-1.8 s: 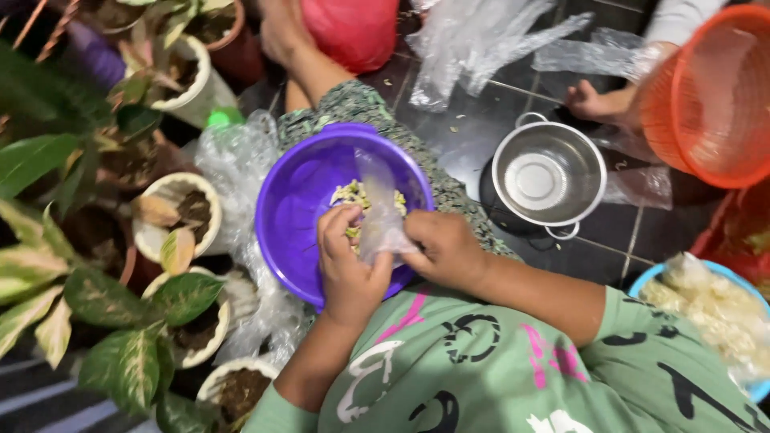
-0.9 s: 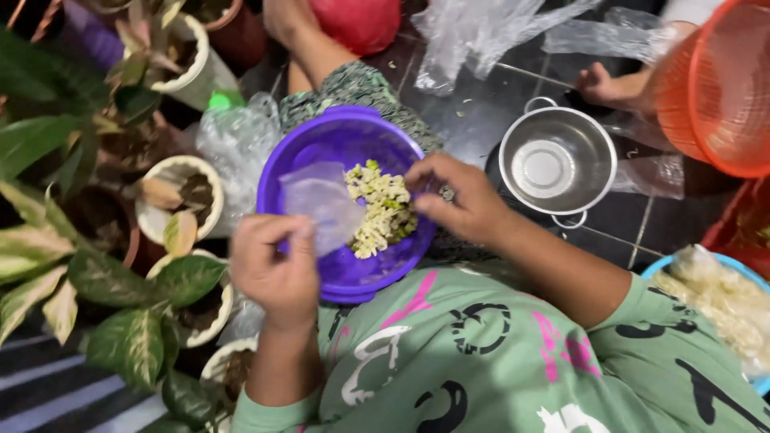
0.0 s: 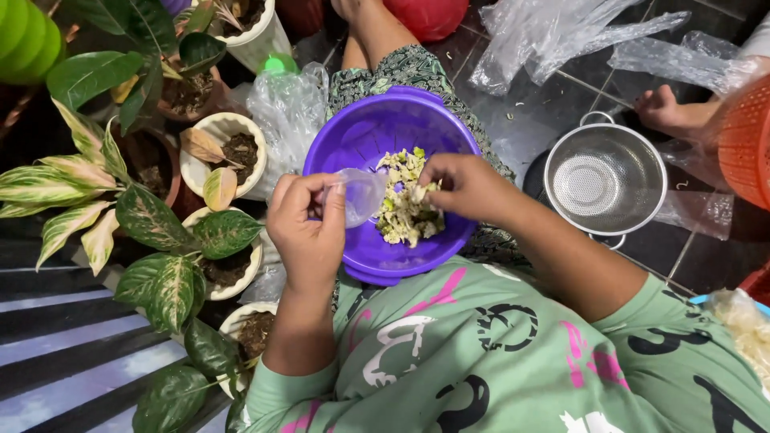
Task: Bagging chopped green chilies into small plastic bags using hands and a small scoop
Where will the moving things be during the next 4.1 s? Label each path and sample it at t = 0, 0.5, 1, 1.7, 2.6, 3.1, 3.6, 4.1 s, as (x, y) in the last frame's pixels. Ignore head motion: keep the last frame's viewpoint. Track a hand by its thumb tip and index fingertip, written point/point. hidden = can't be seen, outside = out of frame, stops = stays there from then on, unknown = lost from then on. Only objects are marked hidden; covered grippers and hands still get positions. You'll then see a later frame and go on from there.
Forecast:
small clear plastic bag: (359, 195) (401, 198) (380, 188) (368, 197) (382, 192) (371, 191) (366, 193) (357, 195)
chopped green chilies: (409, 197) (410, 213) (391, 204) stops
left hand: (336, 181)/(338, 179) (385, 182)/(386, 176) (355, 173)/(358, 163) (345, 175)/(340, 179) (355, 175)/(352, 177) (342, 172)/(340, 176) (334, 174)/(331, 179) (327, 175)/(324, 180)
right hand: (426, 200)/(421, 186) (418, 188)/(413, 167) (436, 155)/(426, 143) (429, 227)/(428, 221) (422, 163)/(424, 150) (415, 236)/(422, 216) (425, 231)/(421, 220) (422, 234)/(418, 227)

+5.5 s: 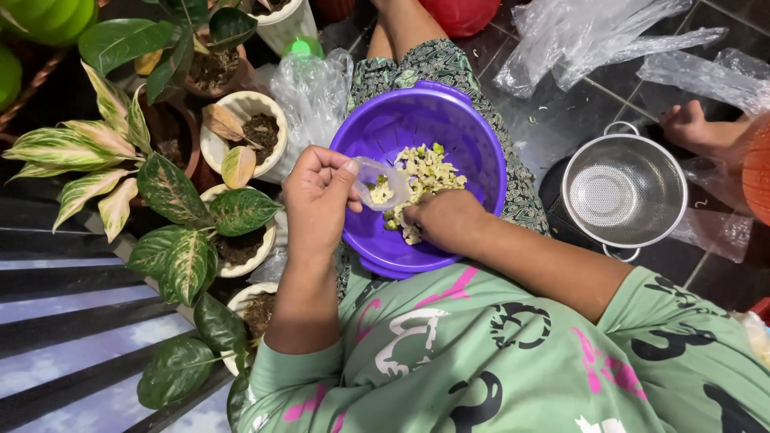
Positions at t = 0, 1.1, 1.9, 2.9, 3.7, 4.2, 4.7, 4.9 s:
small clear plastic bag: (380, 184) (389, 182) (390, 185) (386, 183) (419, 171) (473, 150) (514, 181) (543, 183)
left hand: (353, 161)/(349, 164) (366, 163)/(368, 164) (360, 161)/(362, 162) (366, 159)/(368, 161) (380, 143)/(374, 124) (453, 206)/(437, 176) (488, 241)/(486, 221) (496, 244)/(504, 235)
right hand: (427, 232)/(416, 221) (413, 172)/(398, 168) (422, 237)/(420, 220) (397, 174)/(392, 156) (410, 192)/(407, 164) (451, 136)/(456, 125) (554, 88)/(535, 89) (647, 49)/(628, 74)

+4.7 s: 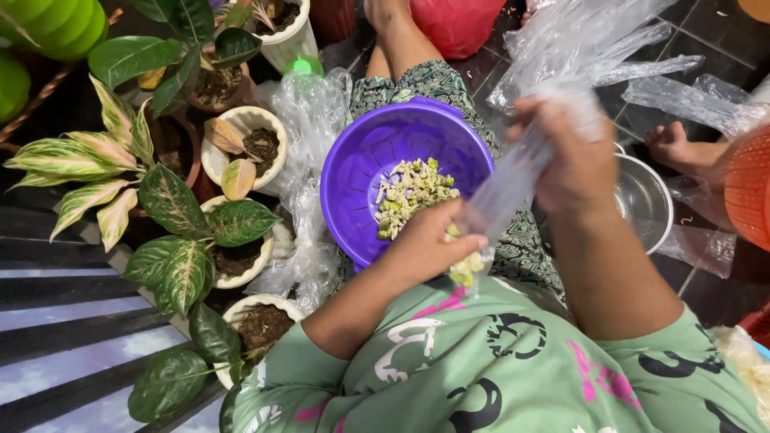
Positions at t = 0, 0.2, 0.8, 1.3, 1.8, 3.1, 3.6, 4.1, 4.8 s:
small clear plastic bag: (505, 192) (531, 195) (531, 206) (437, 226) (405, 196) (449, 193) (444, 231) (445, 265) hidden
left hand: (481, 251)/(480, 231) (489, 253)/(497, 245) (487, 246)/(487, 257) (438, 235)/(442, 229) (400, 159)/(405, 153) (463, 196)/(460, 198) (478, 213)/(484, 238) (479, 222)/(481, 233) (372, 186)/(383, 185)
right hand: (542, 106)/(525, 106) (626, 71)/(609, 94) (690, 93)/(680, 131) (515, 224)/(500, 227) (475, 251)/(458, 259) (469, 198)/(477, 202) (489, 227)/(486, 221) (497, 222)/(495, 220) outside/(758, 71)

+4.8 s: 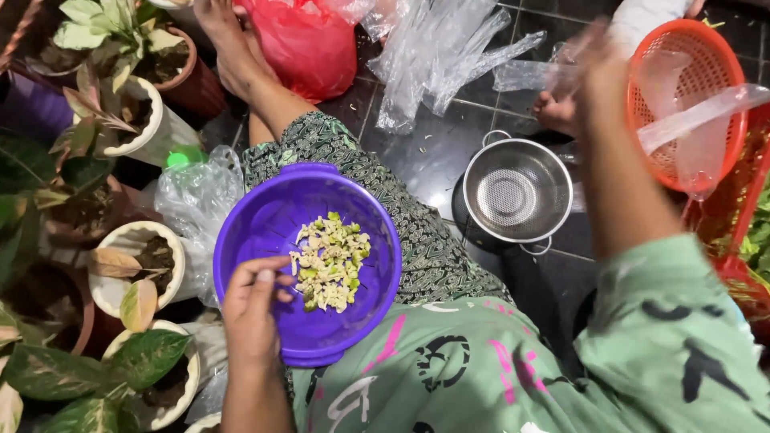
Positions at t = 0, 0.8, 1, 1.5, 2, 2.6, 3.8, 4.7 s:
small clear plastic bag: hidden hidden hidden (445, 35) (439, 40) (176, 237) (306, 307) (305, 217)
purple plastic bowl: (308, 262) (306, 259) (303, 256) (299, 250) stops
chopped green chilies: (330, 261) (329, 243) (323, 239) (313, 222) (306, 216) (269, 266) stops
left hand: (268, 270)/(281, 263) (251, 273)/(222, 246) (251, 276)/(216, 250) (246, 271)/(211, 251) (235, 254)/(203, 226) (220, 286)/(220, 269) (298, 275)/(297, 265) (307, 290)/(313, 281)
right hand: (608, 19)/(575, 43) (450, 113)/(454, 96) (437, 49)/(465, 43) (438, 74)/(437, 75) (448, 46)/(446, 32) (308, 269)/(304, 262) (359, 320)/(342, 301) (348, 270)/(346, 268)

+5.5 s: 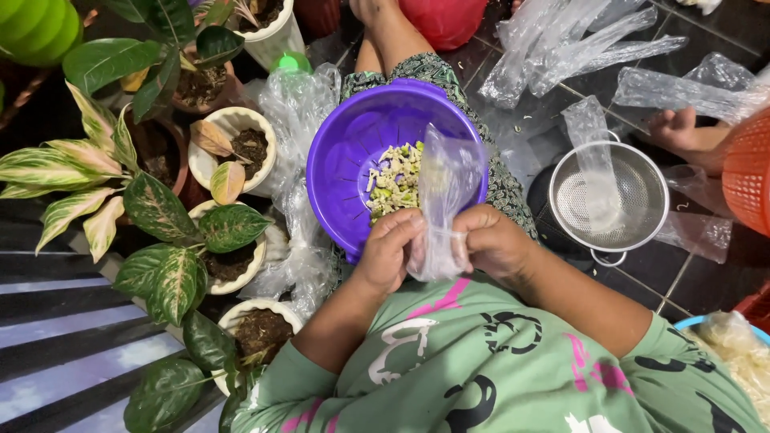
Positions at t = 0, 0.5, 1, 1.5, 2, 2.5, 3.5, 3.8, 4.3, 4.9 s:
small clear plastic bag: (443, 202) (407, 196) (438, 187) (435, 176) (421, 192) (358, 190) (375, 182) (378, 182) (399, 203) (397, 186)
chopped green chilies: (397, 179) (397, 179) (397, 179) (397, 179) (397, 179) (397, 179) (420, 194) (423, 192) (430, 191) (418, 192)
left hand: (421, 219)/(417, 245) (391, 192)/(396, 211) (410, 206)/(396, 184) (405, 214)/(410, 183) (410, 220)/(415, 197) (389, 194)/(343, 154) (402, 202)/(357, 159) (404, 201)/(359, 159) (411, 250)/(398, 159) (420, 207)/(392, 161)
right hand: (456, 252)/(455, 263) (451, 247)/(442, 201) (463, 193)/(471, 213) (437, 219)/(454, 224) (443, 222)/(445, 204) (438, 187)/(429, 177) (434, 174)/(424, 157) (432, 159)/(418, 155) (408, 183)/(412, 173) (392, 152)/(403, 145)

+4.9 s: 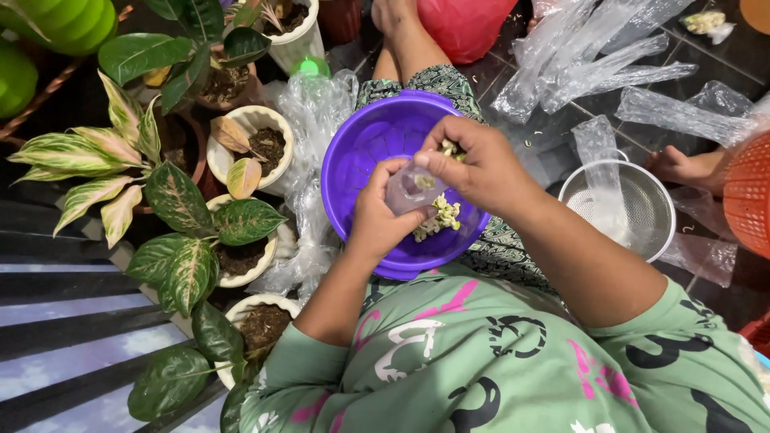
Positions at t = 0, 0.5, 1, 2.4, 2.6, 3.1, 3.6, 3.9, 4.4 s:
small clear plastic bag: (414, 189) (418, 186) (398, 186) (341, 176) (342, 177) (357, 181) (400, 191) (417, 193) (414, 187)
chopped green chilies: (442, 192) (428, 209) (428, 207) (395, 204) (401, 213) (419, 203) (460, 147) (425, 151) (421, 149)
left hand: (434, 211)/(410, 164) (437, 213)/(411, 170) (431, 209)/(400, 165) (378, 182)/(347, 154) (375, 184)/(343, 153) (398, 189)/(373, 165) (429, 211)/(395, 169) (448, 211)/(420, 167) (439, 208)/(410, 165)
right hand: (414, 154)/(423, 149) (419, 143)/(423, 155) (452, 113)/(440, 129) (412, 230)/(404, 192) (419, 241)/(408, 202) (427, 184)/(418, 167) (483, 101)/(462, 103) (437, 107)/(432, 113) (445, 104)/(434, 107)

